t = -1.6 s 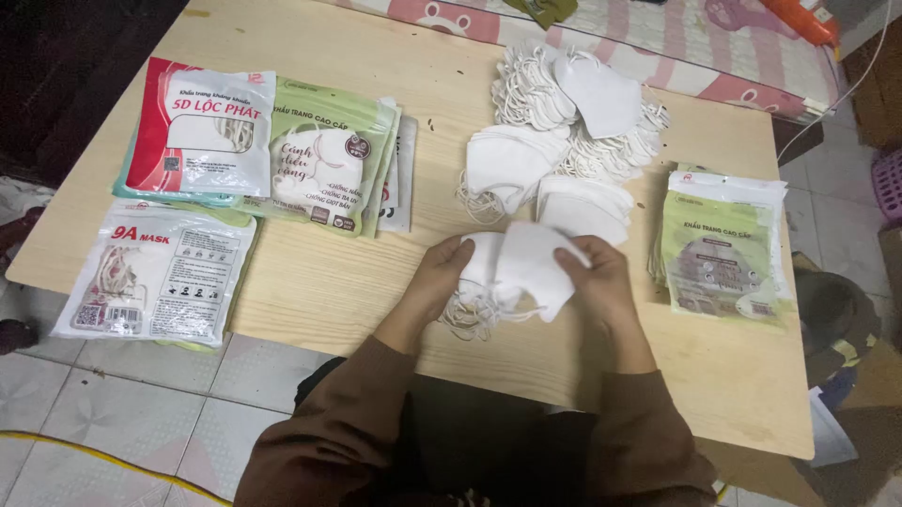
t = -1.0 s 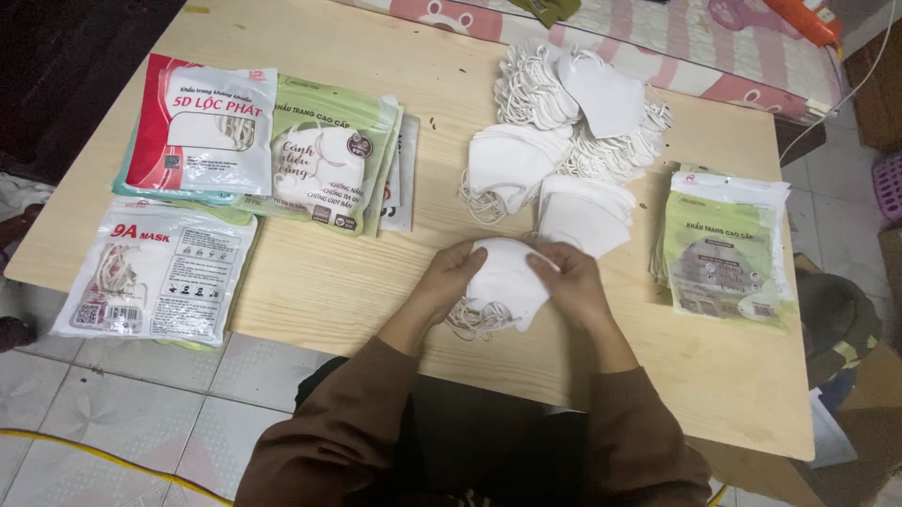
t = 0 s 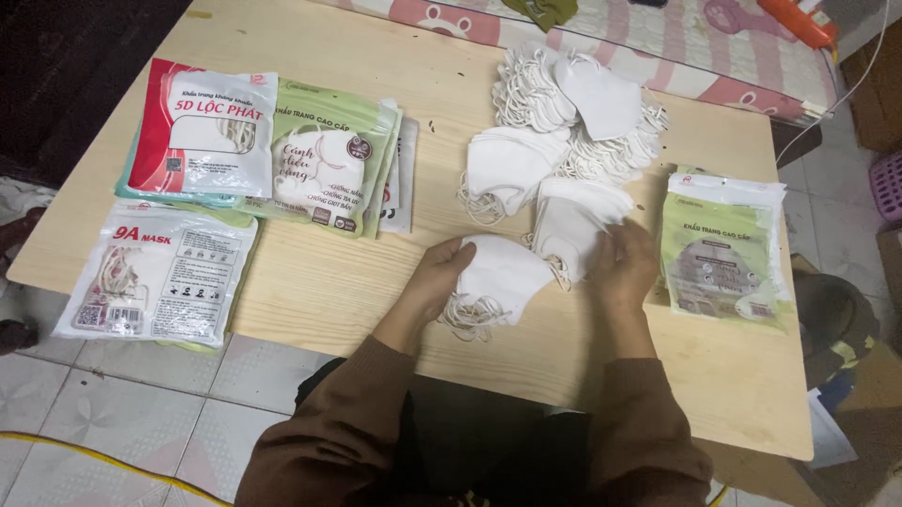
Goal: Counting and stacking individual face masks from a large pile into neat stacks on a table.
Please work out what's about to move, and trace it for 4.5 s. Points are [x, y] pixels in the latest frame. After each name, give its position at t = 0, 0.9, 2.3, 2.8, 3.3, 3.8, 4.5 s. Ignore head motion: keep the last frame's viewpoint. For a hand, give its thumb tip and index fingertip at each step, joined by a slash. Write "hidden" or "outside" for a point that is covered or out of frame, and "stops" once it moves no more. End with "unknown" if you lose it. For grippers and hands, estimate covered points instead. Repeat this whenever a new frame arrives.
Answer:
stack of white face masks: [496, 282] [481, 285] [495, 283] [475, 290] [490, 288] stops
white face mask: [575, 232] [529, 270] hidden hidden hidden hidden hidden
white face mask: hidden hidden [574, 234] [527, 261] [500, 274] [509, 279] hidden
right hand: [606, 233]/[610, 228] [563, 253]/[563, 248] [607, 233]/[615, 232] [568, 247]/[574, 235] [531, 263]/[533, 255] [544, 260]/[544, 253] [582, 249]/[616, 220]

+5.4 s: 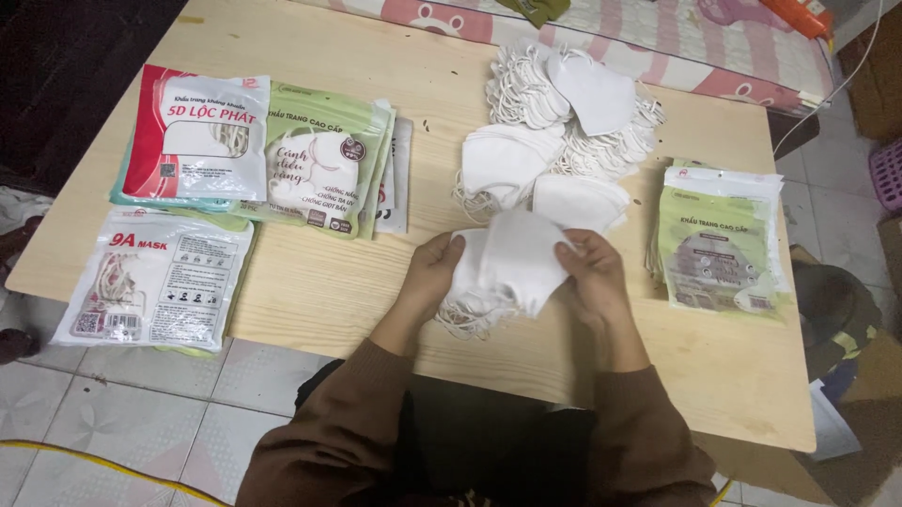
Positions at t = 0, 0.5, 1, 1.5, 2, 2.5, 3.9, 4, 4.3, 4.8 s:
stack of white face masks: [472, 284] [485, 286] [473, 280] [490, 277] [491, 274] [487, 278] [481, 281] [486, 282] stops
white face mask: [523, 261] [498, 268] [524, 260] hidden hidden hidden hidden hidden hidden hidden
white face mask: hidden hidden hidden hidden [568, 207] [565, 209] [486, 271] hidden hidden hidden
white face mask: hidden hidden hidden hidden hidden hidden [567, 205] [562, 206] [562, 209] [558, 226]
left hand: [460, 236]/[471, 236] [464, 235]/[480, 239] [459, 230]/[473, 227] [468, 241]/[473, 234] [464, 239]/[470, 231] [467, 245]/[469, 236] [458, 246]/[456, 234] [466, 248]/[464, 236] [469, 265]/[469, 218] [462, 265]/[477, 253]
right hand: [559, 245]/[563, 232] [531, 251]/[535, 245] [560, 240]/[560, 236] [556, 233]/[553, 229] [565, 224]/[602, 193] [573, 228]/[598, 202] [564, 219]/[563, 214] [565, 208]/[593, 188] [575, 218]/[604, 192] [589, 225]/[593, 223]

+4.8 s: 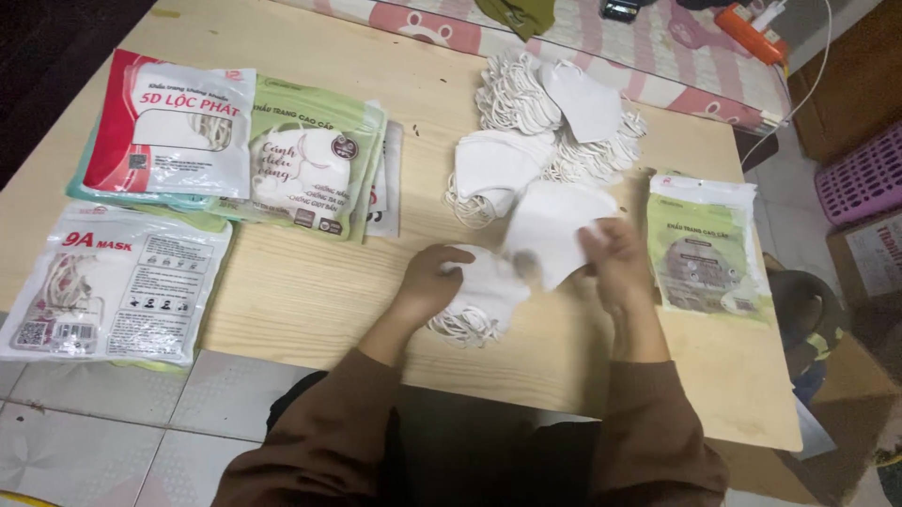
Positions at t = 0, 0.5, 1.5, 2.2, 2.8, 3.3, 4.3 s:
white face mask: [554, 231] [489, 281] hidden hidden hidden hidden hidden
white face mask: hidden [571, 214] [560, 230] [573, 244] [507, 281] [499, 277] hidden
left hand: [458, 270]/[473, 258] [466, 252]/[468, 253] [461, 261]/[462, 258] [462, 254]/[471, 248] [455, 246]/[467, 244] [464, 250]/[470, 248] [469, 256]/[474, 254]
right hand: [585, 230]/[587, 227] [520, 262]/[516, 257] [562, 244]/[581, 213] [597, 231]/[605, 214] [527, 264]/[526, 245] [529, 253]/[529, 244] [556, 253]/[567, 229]

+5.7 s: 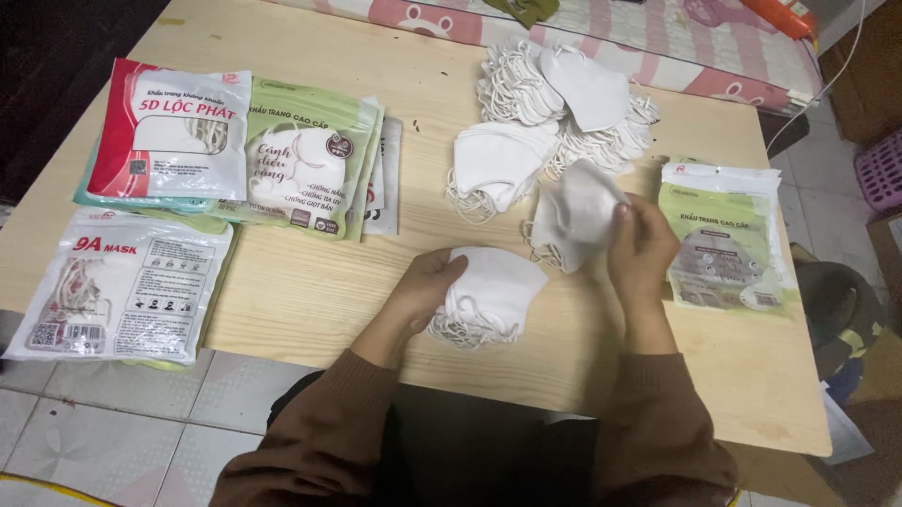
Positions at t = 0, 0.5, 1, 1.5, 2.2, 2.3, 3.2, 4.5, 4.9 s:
white face mask: [585, 208] [501, 284] hidden hidden hidden hidden hidden hidden hidden
white face mask: hidden [579, 213] [570, 215] [574, 215] [519, 273] [493, 284] [482, 284] hidden hidden
left hand: [467, 254]/[473, 255] [468, 250]/[475, 252] [471, 258]/[477, 259] [470, 258]/[475, 259] [467, 254]/[471, 253] [464, 255]/[468, 253] [467, 255]/[474, 252] [458, 264]/[455, 222] [459, 265]/[477, 260]
right hand: [623, 207]/[619, 202] [521, 265]/[519, 256] [568, 236]/[599, 208] [574, 242]/[577, 232] [548, 266]/[539, 258] [524, 278]/[515, 270] [496, 288]/[505, 261] [569, 235]/[572, 224] [581, 237]/[582, 230]

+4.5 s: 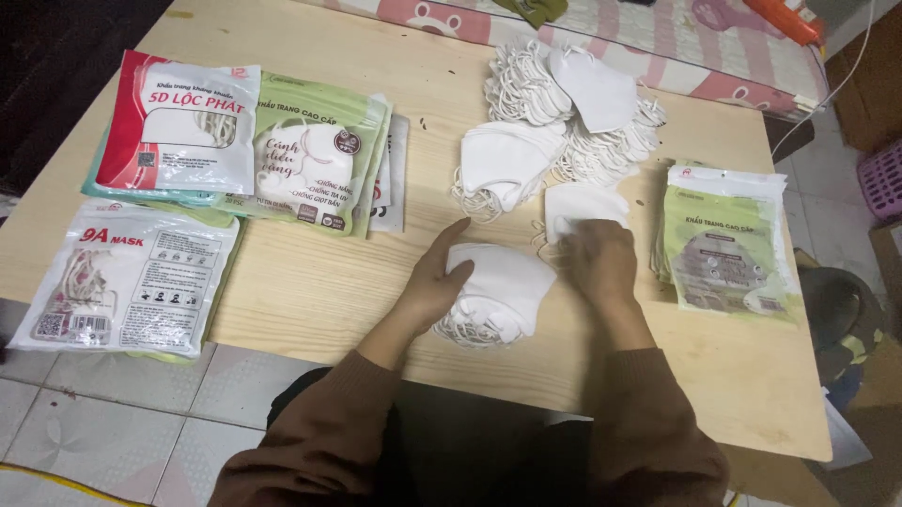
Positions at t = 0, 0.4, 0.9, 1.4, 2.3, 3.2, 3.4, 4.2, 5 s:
stack of white face masks: [498, 293] [495, 293] [499, 308] [501, 307] [587, 233] [594, 223] stops
white face mask: [581, 211] [580, 212] [494, 280] [460, 240] [489, 270] [474, 275] [473, 281] [501, 281] [480, 266]
left hand: [466, 261]/[464, 220] [467, 262]/[485, 258] [477, 234]/[484, 255] [425, 226]/[433, 211] [469, 251]/[478, 241] [467, 246]/[485, 243] [473, 247]/[491, 242] [474, 249]/[487, 245] [454, 240]/[467, 233]
right hand: [576, 235]/[579, 225] [588, 237]/[589, 230] [525, 288]/[520, 278] [505, 268]/[523, 239] [587, 237]/[608, 203] [535, 257]/[535, 248] [522, 262]/[521, 252] [583, 233]/[614, 209] [610, 220]/[619, 213]

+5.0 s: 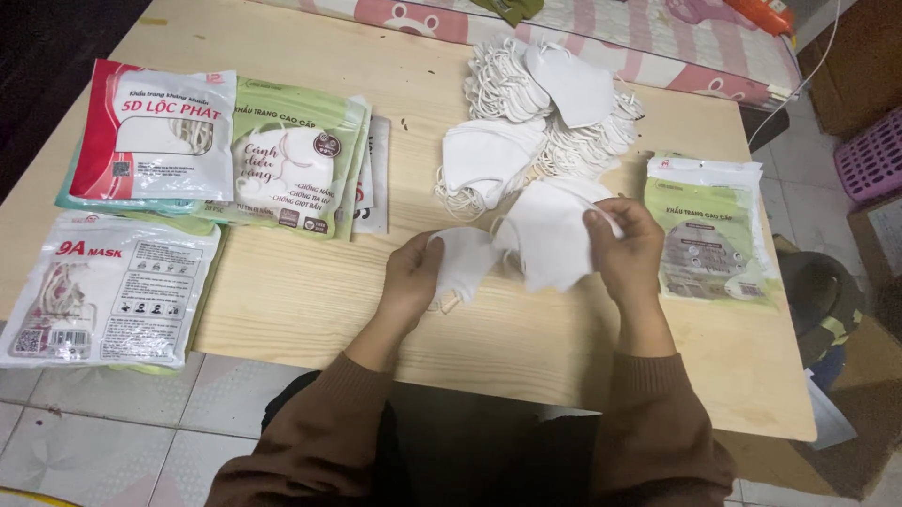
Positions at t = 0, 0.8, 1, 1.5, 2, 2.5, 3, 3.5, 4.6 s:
white face mask: [464, 263] [462, 287] [456, 287] [454, 272] [480, 277] [482, 281] [470, 274] [469, 287] [477, 280]
white face mask: [551, 237] [489, 282] [491, 273] [507, 262] hidden hidden hidden hidden hidden
white face mask: hidden hidden hidden hidden hidden [562, 224] [562, 219] [488, 276] hidden
white face mask: hidden hidden hidden hidden hidden hidden hidden [561, 216] [545, 232]
left hand: [438, 239]/[451, 232] [457, 250]/[465, 246] [449, 242]/[459, 237] [440, 239]/[452, 232] [448, 244]/[456, 235] [455, 245]/[463, 238] [442, 245]/[449, 236] [450, 246]/[460, 239] [448, 247]/[456, 238]
right hand: [591, 213]/[599, 206] [506, 251]/[508, 242] [523, 241]/[527, 231] [532, 234]/[538, 222] [555, 223]/[553, 216] [565, 239]/[593, 213] [602, 207]/[612, 207] [505, 254]/[511, 246] [564, 234]/[573, 223]

